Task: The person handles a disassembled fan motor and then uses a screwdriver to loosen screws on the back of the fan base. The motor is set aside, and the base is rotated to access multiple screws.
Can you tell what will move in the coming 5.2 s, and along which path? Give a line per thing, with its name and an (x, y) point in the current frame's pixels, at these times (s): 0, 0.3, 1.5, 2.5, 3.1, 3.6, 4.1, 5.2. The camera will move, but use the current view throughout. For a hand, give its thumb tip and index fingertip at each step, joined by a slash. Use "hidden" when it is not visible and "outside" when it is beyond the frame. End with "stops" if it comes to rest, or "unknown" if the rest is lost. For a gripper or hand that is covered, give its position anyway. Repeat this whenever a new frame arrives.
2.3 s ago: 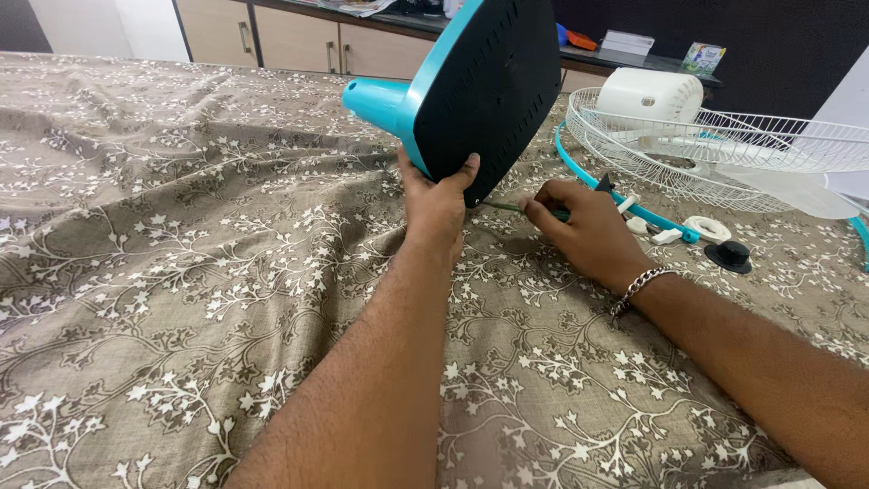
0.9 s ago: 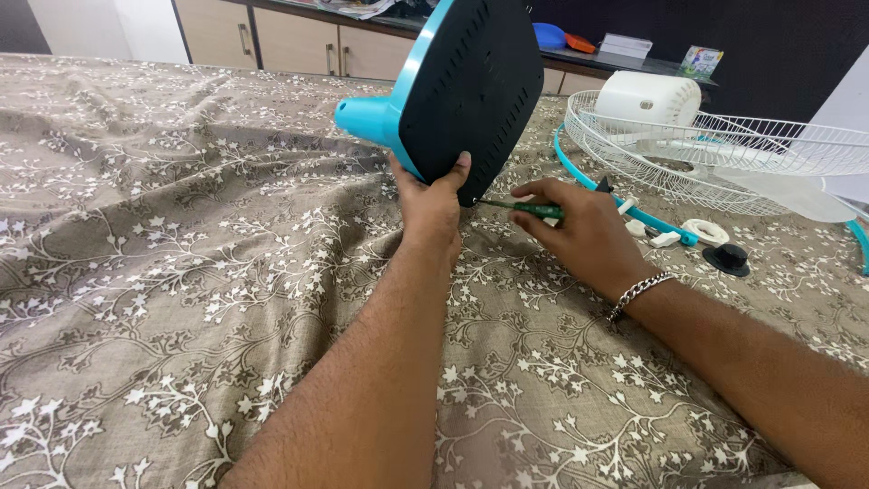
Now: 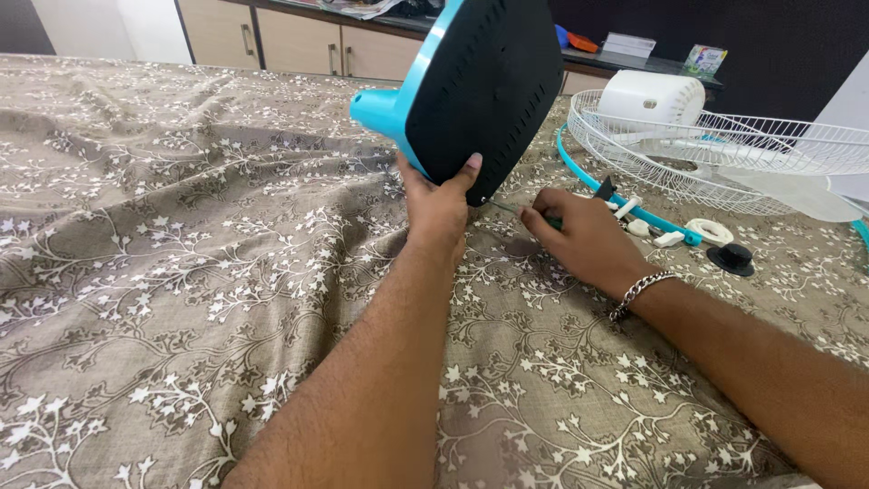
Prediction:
turquoise fan base with black underside: (472, 92) (460, 94) (491, 123) (450, 86) (443, 84) (447, 82) (452, 81) (476, 85)
green-handled screwdriver: (527, 213) (531, 206) (525, 212) (524, 195) (515, 206) stops
left hand: (479, 162)/(402, 145) (485, 174)/(403, 139) (498, 195)/(466, 185) (482, 166)/(437, 158) (485, 162)/(449, 154) (488, 163)/(444, 155) (491, 165)/(442, 156) (497, 175)/(449, 150)
right hand: (521, 213)/(536, 224) (521, 215)/(540, 210) (525, 206)/(523, 224) (537, 192)/(521, 211) (527, 197)/(512, 227) (533, 193)/(511, 221) (534, 196)/(511, 222) (522, 206)/(513, 222)

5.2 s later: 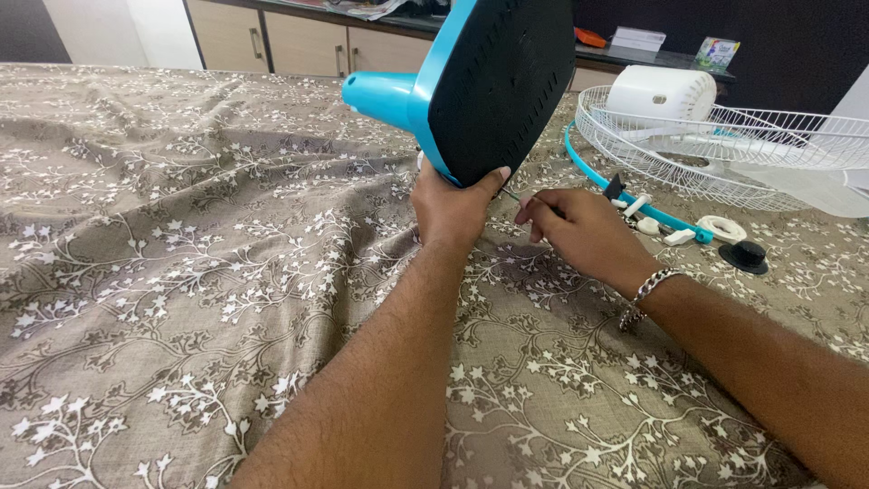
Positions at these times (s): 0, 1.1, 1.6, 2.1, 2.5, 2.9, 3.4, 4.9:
turquoise fan base with black underside: (486, 84) (470, 79) (482, 79) (500, 85) (498, 91) (487, 91) (488, 92) (510, 101)
green-handled screwdriver: (530, 205) (529, 213) (531, 216) (533, 207) (535, 208) (534, 208) (536, 206) (549, 182)
left hand: (507, 174)/(459, 149) (501, 162)/(451, 156) (507, 169)/(454, 150) (513, 179)/(468, 144) (513, 179)/(468, 147) (510, 177)/(460, 147) (510, 178)/(469, 153) (531, 155)/(484, 163)
right hand: (533, 205)/(523, 221) (530, 201)/(510, 214) (533, 199)/(511, 219) (527, 212)/(525, 209) (526, 211)/(526, 204) (525, 208)/(530, 208) (523, 216)/(526, 204) (520, 202)/(523, 197)

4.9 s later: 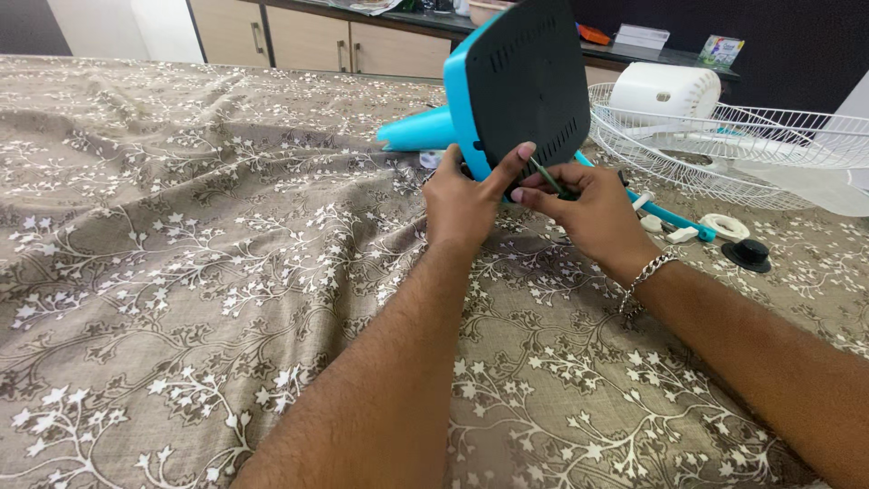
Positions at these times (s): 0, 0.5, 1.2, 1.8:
turquoise fan base with black underside: (511, 98) (510, 100) (499, 116) (429, 73)
green-handled screwdriver: (550, 179) (539, 189) (552, 172) (524, 194)
left hand: (532, 152)/(484, 160) (528, 150)/(485, 165) (507, 141)/(469, 164) (481, 153)/(439, 143)
right hand: (521, 199)/(524, 194) (516, 203)/(521, 196) (537, 187)/(543, 190) (534, 194)/(517, 206)

